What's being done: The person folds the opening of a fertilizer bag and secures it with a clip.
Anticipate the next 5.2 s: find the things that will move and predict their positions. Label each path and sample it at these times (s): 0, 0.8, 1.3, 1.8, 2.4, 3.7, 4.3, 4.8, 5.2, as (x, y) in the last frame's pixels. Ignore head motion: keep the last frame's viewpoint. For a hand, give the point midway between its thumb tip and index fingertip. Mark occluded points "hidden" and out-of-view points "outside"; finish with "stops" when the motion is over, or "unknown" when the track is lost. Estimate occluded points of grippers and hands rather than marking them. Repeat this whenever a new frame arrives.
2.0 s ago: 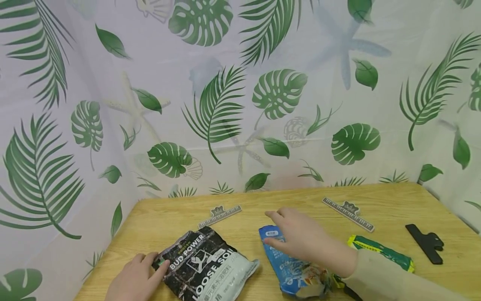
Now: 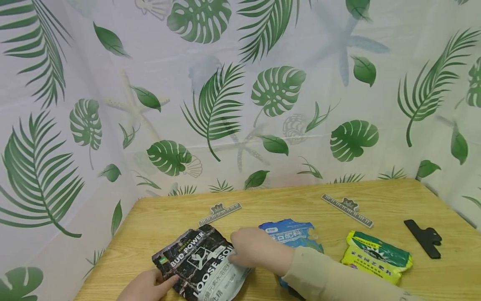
black and grey Bud Power fertilizer bag: (204, 264) (204, 264) (205, 262) (205, 261) (206, 260) (208, 251) (206, 245) (208, 241) (211, 236)
left hand: (185, 274) (190, 270) (188, 266) (187, 266) (187, 262) (183, 244) (182, 234) (185, 230) (189, 226)

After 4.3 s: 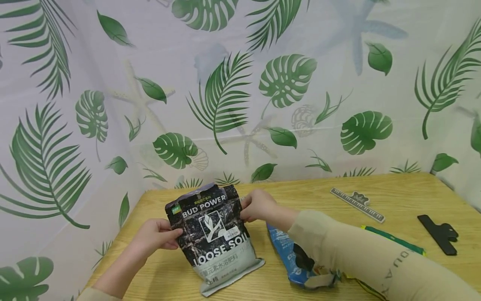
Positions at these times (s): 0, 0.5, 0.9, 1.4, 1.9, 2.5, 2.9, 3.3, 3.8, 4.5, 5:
black and grey Bud Power fertilizer bag: (213, 238) (215, 235) (218, 230) (219, 228) (218, 222) (218, 219) stops
left hand: (189, 228) (193, 224) (196, 219) (198, 214) (198, 209) (198, 204) (198, 204) (195, 204) (193, 205) (192, 201) (194, 195)
right hand: (249, 210) (251, 208) (254, 208) (256, 207) (255, 205) (256, 203) (256, 204) (255, 204) (252, 197) (251, 191) (252, 187)

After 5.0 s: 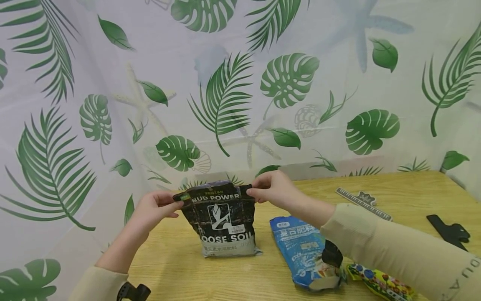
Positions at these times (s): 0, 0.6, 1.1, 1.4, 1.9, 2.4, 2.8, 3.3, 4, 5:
left hand: (196, 198) (196, 199) (195, 200) (196, 196) (198, 194) (198, 192) (197, 193) (199, 191) (202, 187) (205, 196)

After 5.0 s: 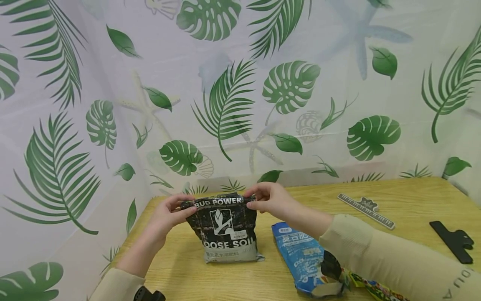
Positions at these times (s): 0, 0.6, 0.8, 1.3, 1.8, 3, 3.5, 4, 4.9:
left hand: (207, 200) (208, 204) (208, 205) (209, 203) (209, 204) (211, 206) stops

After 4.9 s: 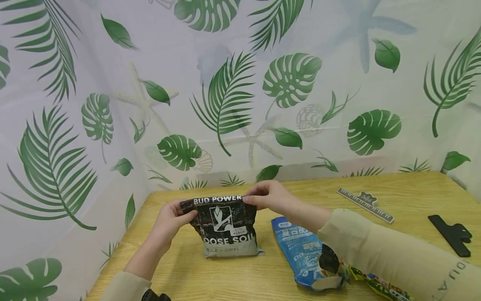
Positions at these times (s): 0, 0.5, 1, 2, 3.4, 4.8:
right hand: (251, 194) (252, 184) (249, 180) (250, 176) (253, 182) unknown

